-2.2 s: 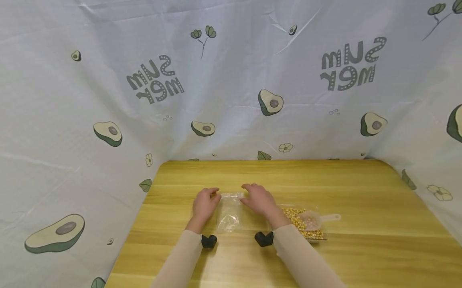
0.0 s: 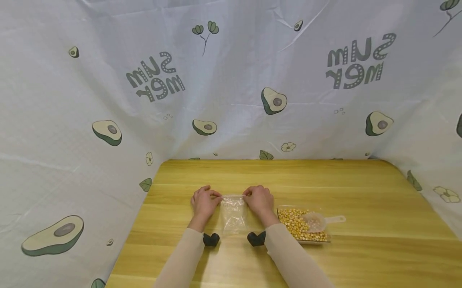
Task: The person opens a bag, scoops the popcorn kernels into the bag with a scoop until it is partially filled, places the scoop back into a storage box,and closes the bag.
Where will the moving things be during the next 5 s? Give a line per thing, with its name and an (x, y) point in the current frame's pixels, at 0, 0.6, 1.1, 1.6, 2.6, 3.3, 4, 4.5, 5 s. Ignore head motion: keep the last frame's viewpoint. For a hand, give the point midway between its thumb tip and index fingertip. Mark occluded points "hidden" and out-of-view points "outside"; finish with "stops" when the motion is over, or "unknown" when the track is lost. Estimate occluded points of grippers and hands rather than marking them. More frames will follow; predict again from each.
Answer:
small clear plastic zip bag: (233, 214) (237, 211) (241, 214) (245, 219) (249, 212) (253, 212) stops
left hand: (230, 199) (232, 194) (240, 195) (247, 199) (251, 197) (264, 208) stops
right hand: (251, 197) (253, 194) (254, 197) (260, 203) (263, 206) (262, 207) stops

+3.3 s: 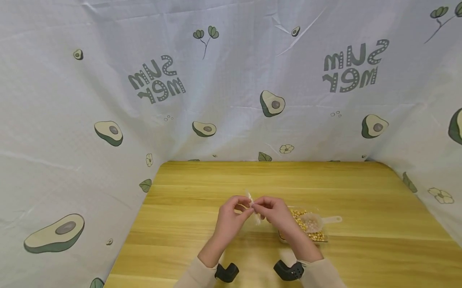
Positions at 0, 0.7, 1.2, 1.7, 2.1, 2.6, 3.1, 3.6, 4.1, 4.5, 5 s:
left hand: (262, 207) (263, 208) (260, 206) (261, 207) (262, 206) (261, 206) (261, 206) (254, 205) (249, 205) (254, 205) (259, 195)
right hand: (260, 207) (261, 210) (261, 209) (261, 209) (261, 209) (260, 207) (261, 207) (268, 205) (273, 203) (268, 204) (264, 206)

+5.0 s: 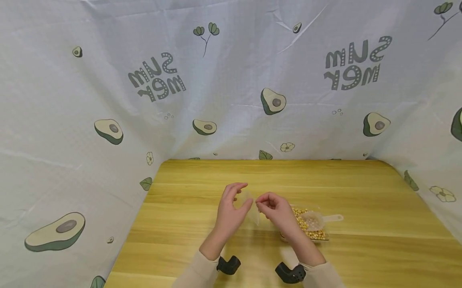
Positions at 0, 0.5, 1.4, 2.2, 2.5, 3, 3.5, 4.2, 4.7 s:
left hand: (260, 194) (260, 198) (254, 201) (252, 204) (253, 205) (254, 207) stops

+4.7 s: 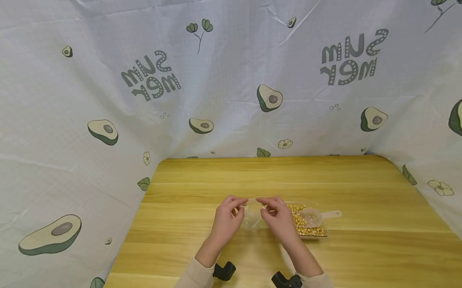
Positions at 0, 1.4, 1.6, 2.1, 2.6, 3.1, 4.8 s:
clear storage box of popcorn kernels: (301, 220) (301, 220) (301, 220) (301, 220) (301, 220) (301, 220) (295, 212)
right hand: (268, 207) (284, 199) (300, 196) (327, 194) (348, 201) (345, 213) (327, 210)

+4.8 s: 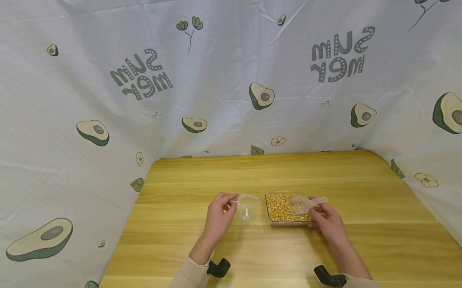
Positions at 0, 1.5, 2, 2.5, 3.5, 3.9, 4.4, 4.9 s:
translucent plastic scoop: (305, 204) (303, 207) (303, 206) (300, 207) (296, 207) (297, 203) (296, 200) (294, 200)
right hand: (319, 205) (326, 201) (326, 202) (326, 204) (331, 206) (334, 203) stops

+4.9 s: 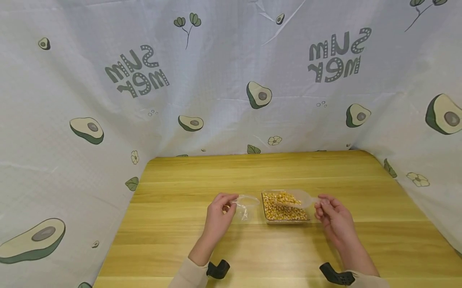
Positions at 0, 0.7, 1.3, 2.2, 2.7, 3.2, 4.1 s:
translucent plastic scoop: (297, 199) (279, 195) (269, 195) (265, 196) stops
right hand: (331, 200) (315, 193) (303, 191) (299, 190) stops

